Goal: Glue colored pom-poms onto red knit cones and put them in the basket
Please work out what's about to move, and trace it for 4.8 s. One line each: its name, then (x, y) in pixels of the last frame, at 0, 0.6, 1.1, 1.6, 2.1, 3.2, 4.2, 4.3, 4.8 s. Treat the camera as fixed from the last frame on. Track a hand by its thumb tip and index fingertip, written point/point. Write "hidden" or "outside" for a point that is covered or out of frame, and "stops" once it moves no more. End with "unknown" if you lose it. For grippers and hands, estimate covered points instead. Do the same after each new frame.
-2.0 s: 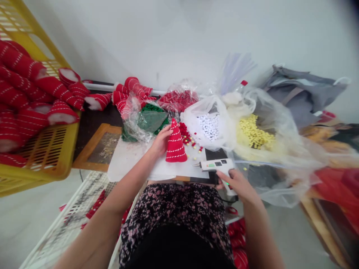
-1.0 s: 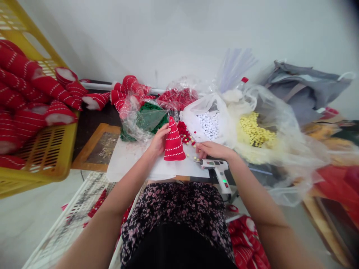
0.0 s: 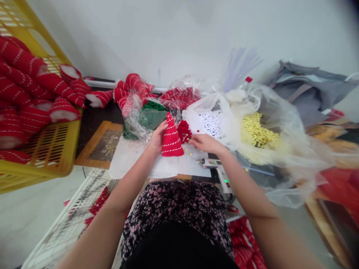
yellow pom-pom: hidden hidden (182, 142) (183, 142) hidden (171, 148) stops
left hand: (169, 125)/(171, 120) (171, 127)/(174, 120) (172, 127)/(174, 121) (174, 128)/(175, 122) stops
right hand: (188, 141)/(192, 146) (188, 152)/(186, 155) (180, 142)/(183, 143) (183, 141)/(181, 142) (177, 144)/(174, 147) (185, 134)/(184, 134) (210, 131)/(208, 130) (210, 127)/(209, 125) (185, 138)/(184, 138)

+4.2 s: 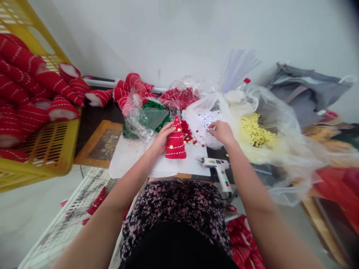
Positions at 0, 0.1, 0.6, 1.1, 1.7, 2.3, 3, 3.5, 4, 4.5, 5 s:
white pom-pom: hidden hidden (184, 136) (179, 146) stops
right hand: (209, 131)/(208, 130) (210, 127)/(208, 125) (185, 138)/(184, 137) (180, 147)/(178, 149) (187, 194)/(188, 201) (203, 179)/(200, 182) (186, 151)/(184, 151) (185, 154)/(186, 148) (192, 152)/(193, 140) (185, 155)/(182, 139) (181, 152)/(176, 140)

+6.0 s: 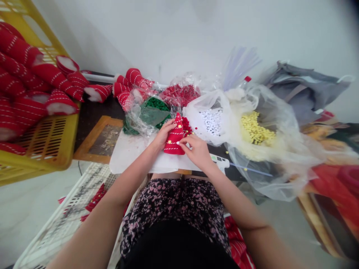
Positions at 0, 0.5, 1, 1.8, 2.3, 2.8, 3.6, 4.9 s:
yellow pom-pom: (169, 141) (170, 143) (171, 143) (176, 144) stops
white pom-pom: (178, 143) (180, 143) (181, 143) (184, 144) stops
left hand: (178, 125)/(178, 120) (178, 125)/(178, 120) (178, 126)/(178, 121) (181, 127)/(180, 123) (178, 126)/(178, 122) (179, 126)/(178, 122) (179, 126)/(178, 122) (183, 134)/(180, 123)
right hand: (181, 144)/(178, 146) (198, 128)/(194, 127) (198, 128)/(195, 126) (184, 136)/(179, 135) (200, 129)/(200, 131) (187, 134)/(182, 133) (189, 134)/(179, 134) (188, 133)/(183, 135)

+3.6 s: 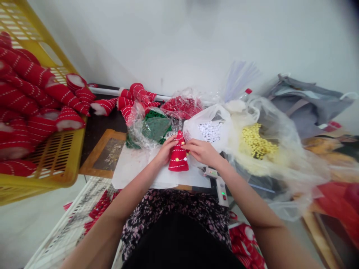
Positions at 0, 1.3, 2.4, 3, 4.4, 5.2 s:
left hand: (179, 142)/(179, 137) (183, 149)/(181, 137) (183, 148)/(182, 140) (185, 148)/(182, 148) (184, 146)/(184, 142) (177, 142)/(174, 128)
right hand: (190, 149)/(180, 149) (188, 149)/(183, 150) (190, 145)/(188, 146) (190, 147)/(186, 148) (185, 142)/(192, 140) (184, 148)/(182, 147)

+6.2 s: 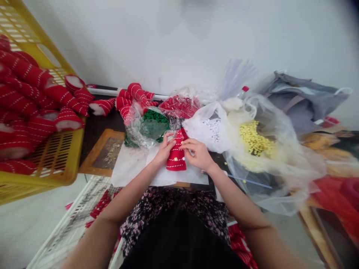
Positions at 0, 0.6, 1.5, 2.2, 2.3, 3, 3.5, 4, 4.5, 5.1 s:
left hand: (177, 141)/(173, 135) (176, 151)/(173, 138) (174, 152)/(170, 138) (177, 154)/(172, 139) stops

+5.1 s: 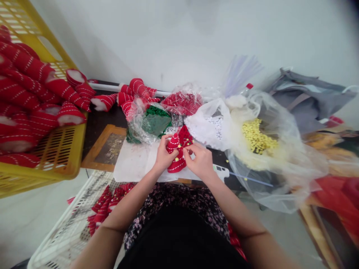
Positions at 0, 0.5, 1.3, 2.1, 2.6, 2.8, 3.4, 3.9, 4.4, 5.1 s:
red knit cone with white stitching: (176, 155) (174, 154) (177, 149) (180, 149) (180, 149) (179, 148) (178, 153) (173, 156) (176, 153) (178, 150)
white hot glue gun: (221, 173) (221, 173) (221, 173) (221, 173) (221, 173) (221, 173) (219, 170) (238, 170) (223, 165) (213, 163)
yellow pom-pom: (177, 159) (173, 160) (180, 149) hidden hidden hidden (172, 156) (170, 155) (169, 155) (177, 159)
left hand: (177, 151)/(172, 138) (173, 153)/(170, 138) (176, 144)/(168, 135) (164, 164)/(165, 161) (172, 146)/(173, 140) (182, 146)/(174, 138) (177, 157)/(172, 140) (166, 155)/(177, 147) (176, 161)/(173, 142) (185, 164)/(172, 139)
right hand: (185, 149)/(183, 153) (189, 143)/(191, 148) (316, 169)/(322, 172) (232, 165)/(232, 176) (224, 172)/(228, 182) (222, 179)/(223, 176) (214, 180)/(219, 180) (219, 178)/(213, 182) (210, 172)/(205, 176) (202, 170)/(200, 174)

